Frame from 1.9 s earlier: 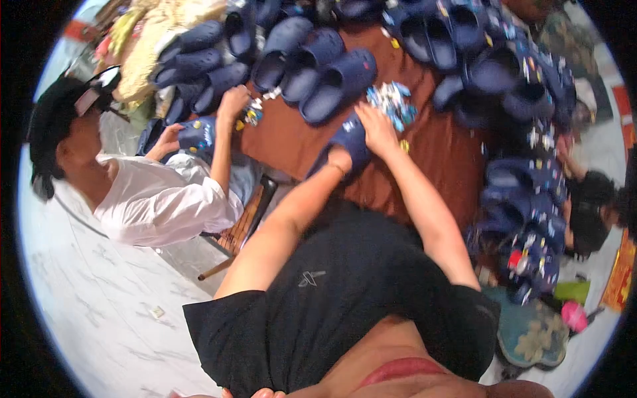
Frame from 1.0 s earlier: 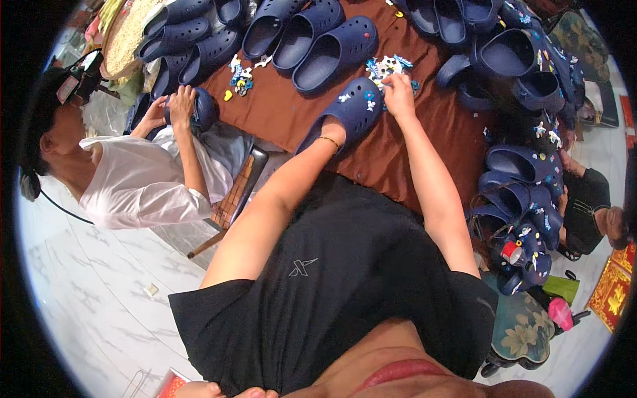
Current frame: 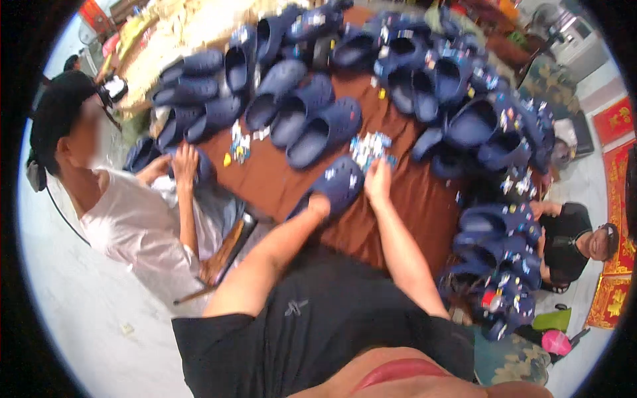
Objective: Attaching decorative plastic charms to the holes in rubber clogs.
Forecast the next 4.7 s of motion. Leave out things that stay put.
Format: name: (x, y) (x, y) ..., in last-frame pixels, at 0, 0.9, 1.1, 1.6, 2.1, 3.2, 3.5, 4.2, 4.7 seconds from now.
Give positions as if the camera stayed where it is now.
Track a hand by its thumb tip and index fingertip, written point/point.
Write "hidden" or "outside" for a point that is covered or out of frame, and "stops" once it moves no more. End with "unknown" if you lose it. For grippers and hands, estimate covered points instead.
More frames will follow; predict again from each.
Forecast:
navy rubber clog: (331, 189) (335, 187) (335, 186) (327, 189) (328, 195) (305, 91) (300, 101) (300, 103) (295, 97)
left hand: (338, 195)/(338, 183) (324, 205)/(322, 199) (334, 198)/(332, 192) (342, 184)/(342, 175) (350, 191)/(347, 178) (325, 82)/(321, 81) (303, 119)/(301, 120) (294, 130)/(295, 128) (302, 122)/(295, 107)
right hand: (370, 168)/(374, 163) (354, 188)/(358, 179) (353, 188)/(359, 183) (341, 176)/(336, 166) (341, 176)/(333, 170) (403, 203)/(403, 199) (401, 205)/(401, 203) stops

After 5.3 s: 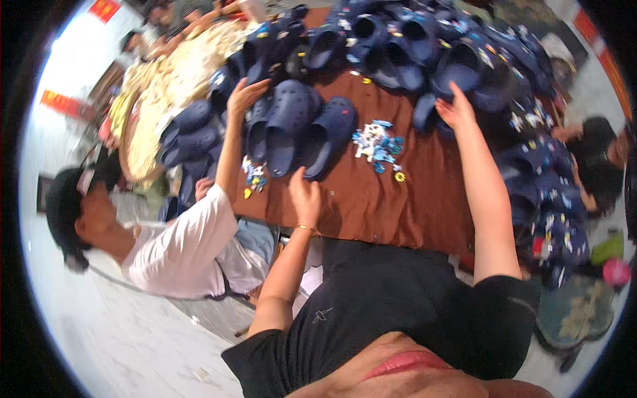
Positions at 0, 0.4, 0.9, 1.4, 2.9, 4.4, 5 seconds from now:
navy rubber clog: (460, 68) (412, 83) (341, 182) (350, 205) (352, 193) stops
white and blue figure charm: hidden (441, 86) (363, 181) (368, 213) (371, 202) (371, 206) (364, 204)
left hand: (314, 183)/(302, 168) (362, 185)/(359, 166) (349, 190)/(354, 185) (356, 209)/(356, 203) (355, 200)/(355, 199) (355, 207)/(354, 207) (353, 204)/(352, 203)
right hand: (451, 81)/(446, 93) (413, 148)/(410, 142) (379, 218)/(376, 211) (374, 170)/(369, 165) (381, 179)/(373, 159) (382, 194)/(379, 183) (371, 209)/(368, 200)

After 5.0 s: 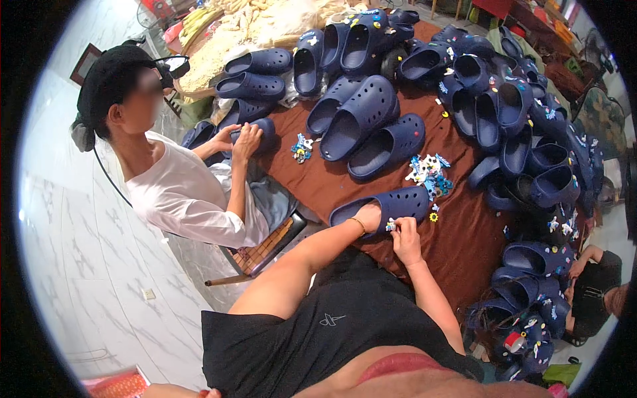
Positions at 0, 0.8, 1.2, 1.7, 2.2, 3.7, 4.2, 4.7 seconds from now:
navy rubber clog: (384, 211) (381, 211) (385, 202) (351, 80) (337, 76) (345, 87) stops
navy rubber clog: (555, 186) (555, 186) (555, 186) (555, 186) (566, 197) (388, 216) (400, 214) (395, 214)
white and blue figure charm: (391, 225) (388, 239) hidden hidden hidden hidden hidden hidden
left hand: (378, 218)/(377, 217) (372, 220)/(372, 220) (383, 213)/(386, 211) (343, 78)/(346, 75) (344, 82)/(343, 83) (385, 233)/(393, 227) (396, 225)/(398, 223) (395, 225)/(394, 226)
right hand: (395, 233)/(398, 224) (394, 238)/(397, 238) (436, 193)/(442, 185) (462, 209)/(462, 206) (538, 185)/(527, 191) (413, 205)/(418, 193) (391, 200)/(395, 201) (407, 192)/(410, 192)

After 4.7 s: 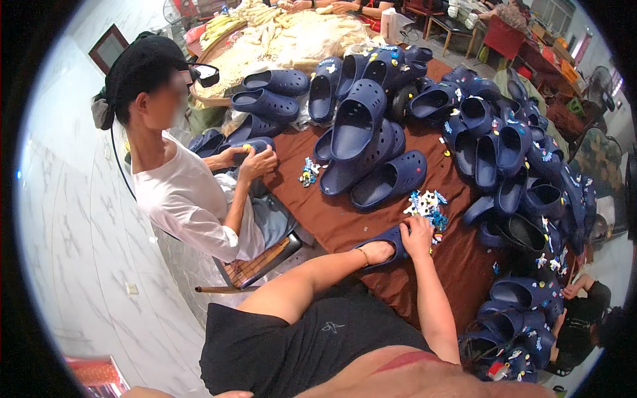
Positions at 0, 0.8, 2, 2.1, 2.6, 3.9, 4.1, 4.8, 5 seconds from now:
left hand: (389, 256)/(387, 256) (389, 257)/(386, 257) (391, 255)/(389, 255) (391, 255)/(389, 255) (389, 254)/(386, 254) (385, 260)/(381, 258) (383, 257)/(378, 257) (380, 250)/(375, 252) (379, 251)/(373, 254)
right hand: (404, 224)/(407, 225) (405, 228)/(410, 232) (415, 234)/(420, 237) (415, 234)/(419, 237) (413, 234)/(418, 240) (406, 235)/(414, 242) (405, 235)/(413, 242) (412, 234)/(414, 237) (403, 234)/(410, 242)

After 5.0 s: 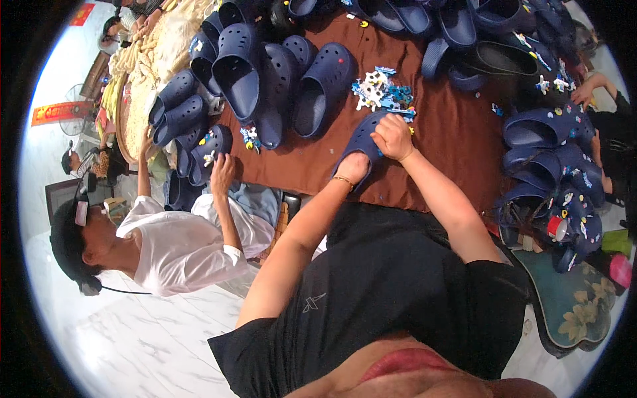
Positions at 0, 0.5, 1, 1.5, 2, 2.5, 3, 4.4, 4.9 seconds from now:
yellow flower charm: hidden hidden (406, 141) (406, 141) (410, 131) (413, 127) (415, 124) (371, 112) (370, 112)
left hand: (366, 160)/(363, 165) (367, 160)/(365, 164) (367, 160)/(365, 165) (363, 159)/(364, 161) (361, 148)/(361, 149) (359, 149)/(360, 153) (371, 130)/(371, 129) (360, 149)/(361, 155) (362, 148)/(361, 151)
right hand: (369, 134)/(383, 136) (376, 134)/(384, 135) (378, 161)/(387, 155) (412, 122)/(419, 115) (407, 133)/(415, 122) (409, 129)/(419, 123) (414, 123)/(417, 117) (375, 122)/(371, 117) (374, 108)/(378, 104)

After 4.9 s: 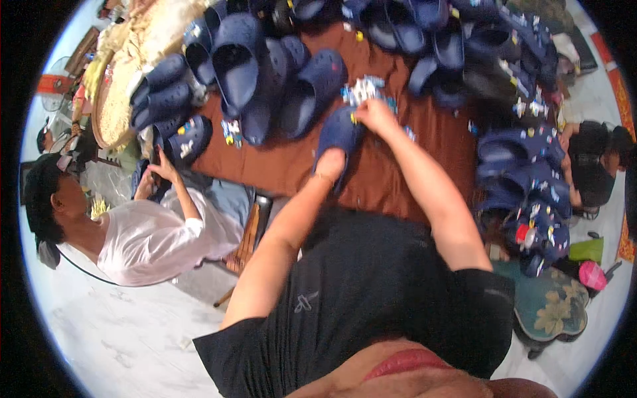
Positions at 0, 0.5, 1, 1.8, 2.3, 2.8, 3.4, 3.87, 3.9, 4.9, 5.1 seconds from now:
small blue charm: hidden hidden hidden hidden (394, 131) (356, 131) stops
left hand: (339, 153)/(338, 157) (344, 150)/(345, 149) (345, 155)/(347, 154) (359, 125)/(359, 120) (341, 152)/(341, 156) (344, 151)/(342, 154) (344, 152)/(343, 155) (340, 150)/(341, 153) (340, 150)/(340, 151) (337, 154)/(336, 156) (338, 154)/(338, 158)
right hand: (356, 116)/(360, 113) (356, 121)/(366, 115) (381, 119)/(389, 113) (410, 124)/(414, 119) (394, 130)/(399, 127) (356, 128)/(358, 131) (349, 130)/(363, 137) (354, 130)/(358, 128) (354, 129)/(358, 127) (363, 127)/(362, 123) (361, 131)/(362, 125)

